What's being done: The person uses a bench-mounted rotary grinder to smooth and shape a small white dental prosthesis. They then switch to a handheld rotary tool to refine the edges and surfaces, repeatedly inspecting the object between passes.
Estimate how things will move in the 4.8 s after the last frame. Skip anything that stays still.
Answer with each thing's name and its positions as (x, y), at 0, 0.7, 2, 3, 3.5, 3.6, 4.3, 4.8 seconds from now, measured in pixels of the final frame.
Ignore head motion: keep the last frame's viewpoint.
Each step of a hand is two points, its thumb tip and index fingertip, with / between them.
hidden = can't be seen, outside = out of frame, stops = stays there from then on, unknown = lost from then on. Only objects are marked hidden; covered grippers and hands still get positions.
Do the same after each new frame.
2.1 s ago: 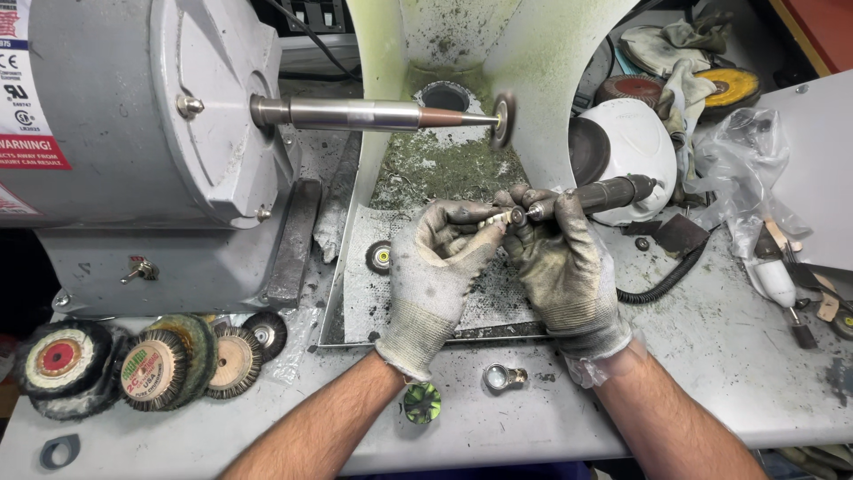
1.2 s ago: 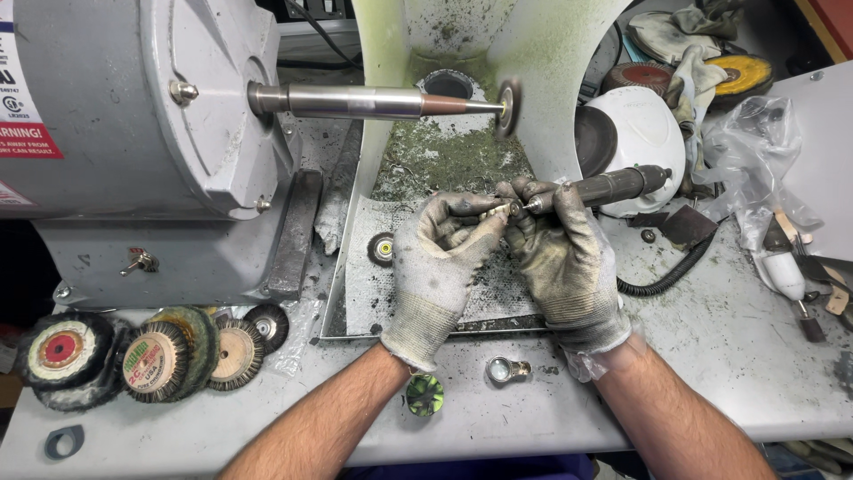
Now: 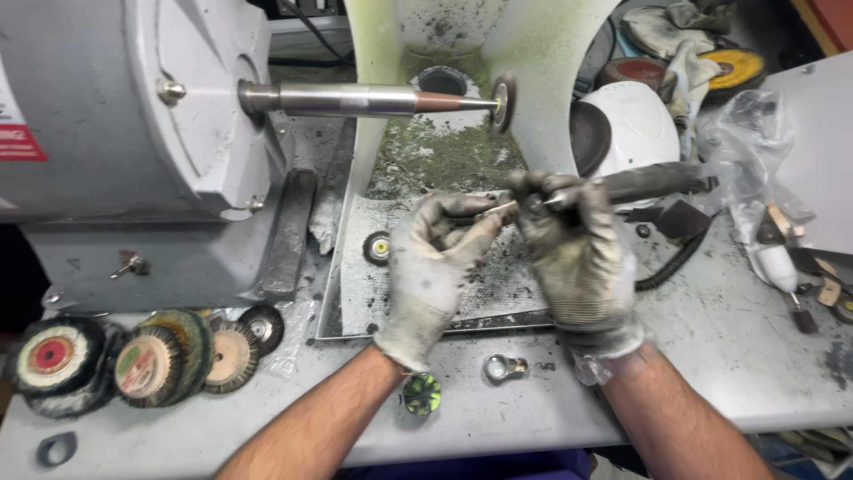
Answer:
small metallic dental prosthesis: (500, 208) (488, 216) stops
handheld rotary tool with coiled cord: (626, 185) (814, 194) (826, 189) (589, 195) stops
left hand: (503, 215)/(484, 203) (480, 227)/(468, 214) (478, 226)/(461, 212) (492, 222)/(475, 208) stops
right hand: (584, 181)/(560, 200) (786, 161)/(760, 141) (800, 147)/(759, 153) (562, 195)/(531, 213) (558, 194)/(528, 218) (558, 194)/(529, 216) (557, 191)/(528, 215) (546, 198)/(524, 224)

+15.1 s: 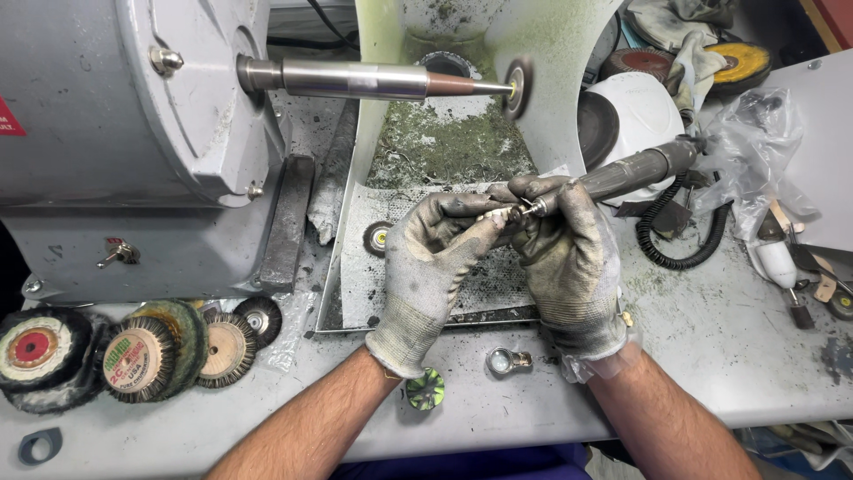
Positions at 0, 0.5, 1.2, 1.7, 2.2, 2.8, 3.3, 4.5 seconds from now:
small metallic dental prosthesis: (500, 212) (501, 210) (525, 226) (521, 224) (516, 217) stops
left hand: (503, 214)/(487, 198) (495, 217)/(480, 200) (510, 241)/(496, 215) (510, 241)/(487, 218) (506, 233)/(484, 216) stops
right hand: (559, 182)/(534, 201) (565, 181)/(538, 201) (611, 195)/(569, 201) (606, 197)/(572, 211) (592, 191)/(560, 206) (590, 192)/(560, 208) (587, 192)/(558, 210) (592, 192)/(553, 196)

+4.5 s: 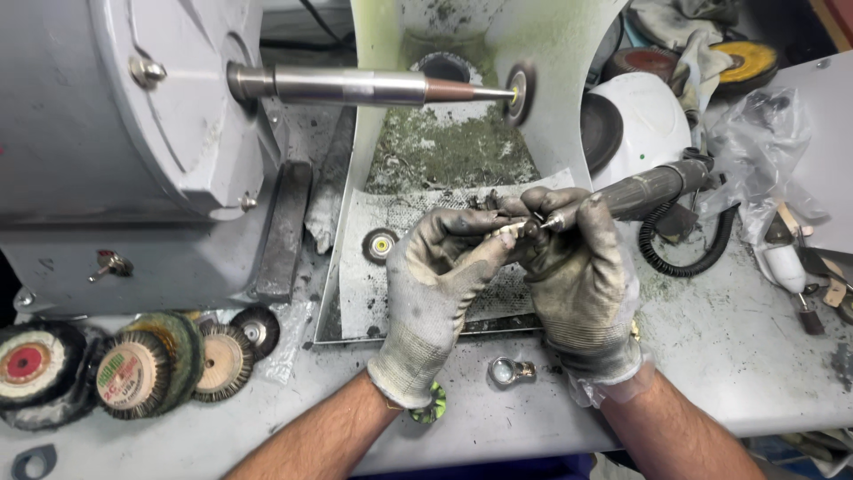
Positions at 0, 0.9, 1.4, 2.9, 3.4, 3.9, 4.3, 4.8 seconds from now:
small metallic dental prosthesis: (508, 229) (510, 229) (514, 224) (501, 231) (499, 219) (470, 219) (397, 258) (507, 239)
handheld rotary tool with coiled cord: (632, 195) (636, 193) (635, 190) (829, 169) (745, 164) stops
dark lump of polishing compound: (485, 201) (485, 201) (485, 201) (485, 201) (485, 201) (485, 201) (485, 201) (488, 160)
left hand: (504, 242)/(487, 225) (506, 242)/(489, 226) (496, 238)/(482, 216) (494, 245)/(487, 221) (482, 237)/(473, 213) (454, 234)/(447, 210) (403, 272)/(391, 242) (509, 252)/(491, 239)
right hand: (594, 202)/(553, 205) (588, 202)/(552, 212) (596, 206)/(573, 233) (802, 211)/(779, 207) (735, 155)/(751, 206) (599, 242)/(605, 220) (497, 247)/(499, 191) (482, 171)/(500, 131)

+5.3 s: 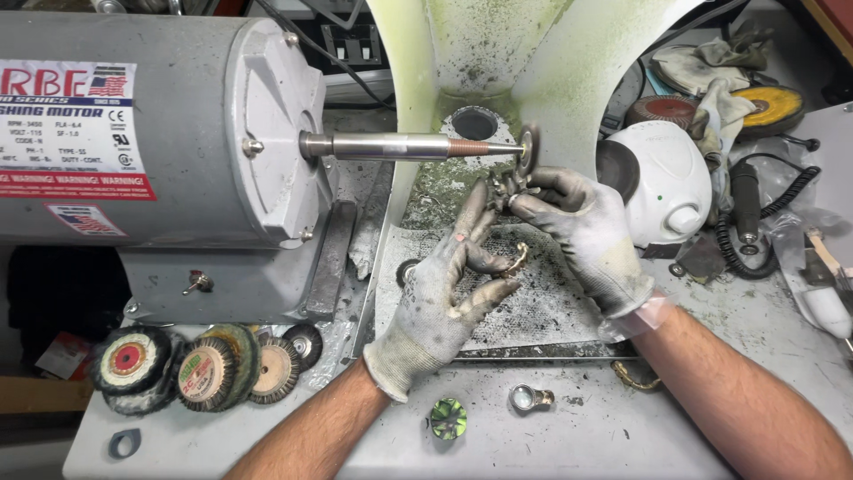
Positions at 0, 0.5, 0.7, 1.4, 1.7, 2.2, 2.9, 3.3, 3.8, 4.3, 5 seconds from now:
small metallic dental prosthesis: (517, 257) (525, 242) (527, 241) (525, 245) (489, 233) (498, 218) (520, 188) (514, 190) (509, 184) (512, 176) (510, 171)
dark lump of polishing compound: (507, 187) (514, 175) (516, 174) (518, 177) (508, 293) stops
left hand: (513, 282)/(473, 191) (535, 264)/(517, 241) (536, 262)/(519, 244) (530, 264)/(518, 243) (488, 250)/(471, 229) (496, 244)/(481, 235) (516, 193)/(506, 188) (515, 190)/(502, 181) (503, 187)/(486, 175) (504, 175)/(494, 168) (495, 170)/(494, 165)
right hand: (515, 202)/(514, 177) (522, 191)/(530, 167) (517, 187)/(528, 164) (516, 185)/(528, 165) (511, 310)/(511, 284) (493, 238)/(497, 211) (532, 195)/(528, 177) (523, 200)/(527, 190) (512, 191)/(516, 176) (517, 190)/(520, 173) (521, 174)/(524, 162)

